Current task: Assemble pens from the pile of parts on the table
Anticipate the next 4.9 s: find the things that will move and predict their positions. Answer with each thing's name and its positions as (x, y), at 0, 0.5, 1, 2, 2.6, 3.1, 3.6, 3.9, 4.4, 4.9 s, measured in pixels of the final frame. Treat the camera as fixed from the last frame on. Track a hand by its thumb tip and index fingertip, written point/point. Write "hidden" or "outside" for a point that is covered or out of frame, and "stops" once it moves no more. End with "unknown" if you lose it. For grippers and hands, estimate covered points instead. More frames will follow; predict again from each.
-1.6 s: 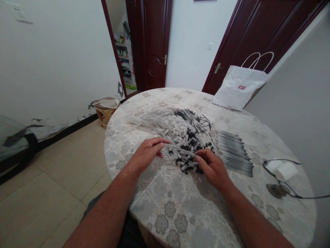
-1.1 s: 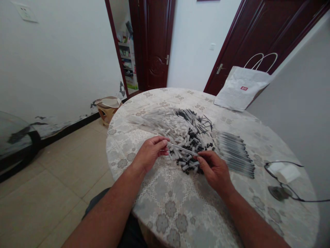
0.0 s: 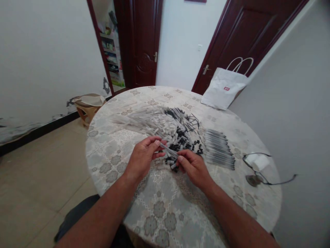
translucent gel pen: (169, 150) (187, 149) (215, 131) (214, 132) (214, 132) (214, 132) (214, 132) (214, 132) hidden hidden
translucent pen barrel: hidden hidden hidden hidden hidden (141, 142) (143, 141) (145, 141) (149, 137) (147, 138)
left hand: (161, 141)/(163, 140) (165, 151)/(166, 150) (150, 149)/(152, 145) (141, 154)/(148, 147) (131, 150)/(136, 146) (141, 144)/(142, 140) (144, 141)/(144, 141) (147, 139)/(149, 137) (148, 134)/(150, 135) (148, 133)/(149, 137)
right hand: (180, 158)/(176, 158) (197, 151)/(196, 150) (221, 133)/(218, 132) (191, 154)/(189, 153) (191, 155)/(189, 154) (189, 156)/(187, 155) (198, 149)/(196, 148) (205, 145)/(203, 143) (202, 138)/(200, 137) (196, 133)/(196, 133)

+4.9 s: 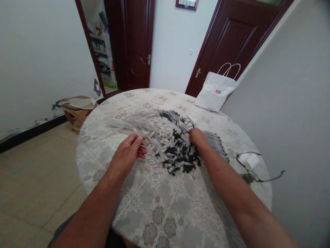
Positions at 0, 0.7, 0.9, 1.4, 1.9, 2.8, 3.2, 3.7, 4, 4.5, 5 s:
translucent pen barrel: (144, 142) (142, 141) (142, 141) (149, 144) (159, 150) (158, 147) (149, 142) (150, 144) (150, 144) (151, 144) (152, 145)
black ink refill: (192, 127) (181, 142) (168, 154) (168, 155) (166, 154) hidden hidden hidden hidden hidden hidden
left hand: (145, 137)/(146, 141) (143, 136)/(142, 140) (143, 135)/(141, 139) (149, 138)/(146, 139) (160, 147)/(158, 147) (158, 145)/(156, 147) (147, 140)/(146, 142) (150, 141)/(147, 145) (150, 141)/(147, 146) (151, 142)/(149, 146) (153, 143)/(151, 146)
right hand: (192, 135)/(191, 134) (185, 151)/(183, 152) (176, 162)/(175, 162) (175, 162)/(174, 163) (173, 158)/(173, 157) (183, 152)/(182, 156) (183, 160)/(180, 160) (177, 160)/(173, 159) (181, 157)/(178, 154) (184, 154)/(181, 148) (177, 152)/(175, 149)

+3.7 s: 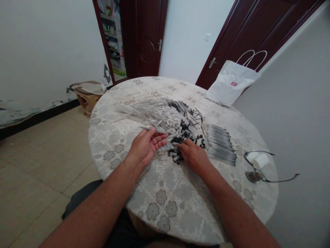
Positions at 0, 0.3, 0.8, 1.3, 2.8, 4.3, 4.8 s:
translucent pen barrel: (157, 131) (157, 131) (158, 131) (159, 132) (166, 137) stops
small black pen end plug: hidden hidden hidden (182, 139) (179, 141) (190, 141) (180, 142)
left hand: (158, 128)/(154, 132) (158, 129)/(154, 133) (158, 130)/(156, 133) (161, 130)/(158, 134) (168, 134)/(164, 135) stops
right hand: (182, 150)/(178, 148) (186, 147)/(184, 145) (190, 146)/(187, 139) (183, 142)/(181, 139) (181, 144)/(181, 142) (191, 142)/(190, 141) (182, 144)/(182, 141)

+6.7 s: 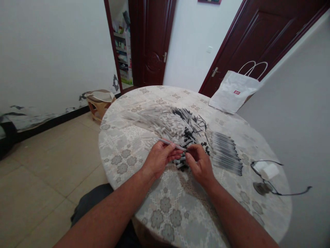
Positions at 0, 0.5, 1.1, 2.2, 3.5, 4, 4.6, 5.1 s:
left hand: (177, 144)/(174, 145) (177, 143)/(174, 146) (177, 143)/(174, 146) (179, 144)/(175, 146) (148, 141)/(150, 139) (148, 140)/(150, 140) unknown
right hand: (188, 154)/(188, 152) (188, 154)/(187, 154) (188, 154)/(188, 153) (189, 153)/(188, 162) (190, 151)/(190, 149) (190, 152)/(189, 150) (189, 153)/(188, 151) (188, 153)/(187, 152)

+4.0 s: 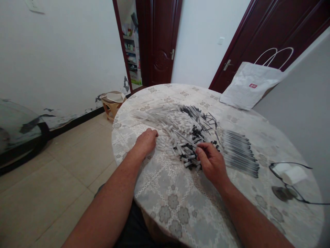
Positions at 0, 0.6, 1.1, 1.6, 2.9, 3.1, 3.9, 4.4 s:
translucent pen barrel: (185, 139) (183, 141) (183, 141) (182, 141) (181, 143) (180, 143) (185, 148) (233, 132)
clear pen cap: hidden hidden (156, 133) (164, 130) (170, 135) (170, 134) (181, 145) hidden
right hand: (198, 150)/(197, 148) (197, 151)/(196, 149) (196, 151)/(195, 150) (196, 151)/(194, 150) (193, 154)/(190, 149) (193, 155)/(188, 150) (189, 153)/(186, 151) (234, 136)/(232, 135)

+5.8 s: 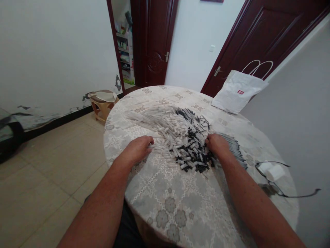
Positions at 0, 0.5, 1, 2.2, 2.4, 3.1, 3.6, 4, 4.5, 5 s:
black ink refill: (209, 131) (207, 132) (201, 134) (184, 145) (185, 146) (185, 147) (180, 149) (186, 157) hidden hidden
translucent pen barrel: hidden hidden hidden (150, 126) (150, 126) (153, 131) (173, 145) (181, 151) (184, 153) (158, 131)
left hand: (150, 150)/(154, 146) (148, 142)/(151, 139) (149, 139)/(151, 138) (150, 125)/(150, 124) (150, 125)/(150, 124) (153, 127)/(153, 126) (170, 137)/(170, 138) (182, 147)/(181, 150) (182, 147)/(181, 150) (156, 130)/(157, 132)
right hand: (207, 140)/(208, 142) (208, 139)/(210, 140) (202, 148)/(202, 150) (196, 154)/(194, 154) (195, 155)/(194, 155) (196, 155)/(194, 154) (190, 160)/(188, 154) (191, 164)/(188, 159) (196, 159)/(191, 155) (198, 154)/(195, 153)

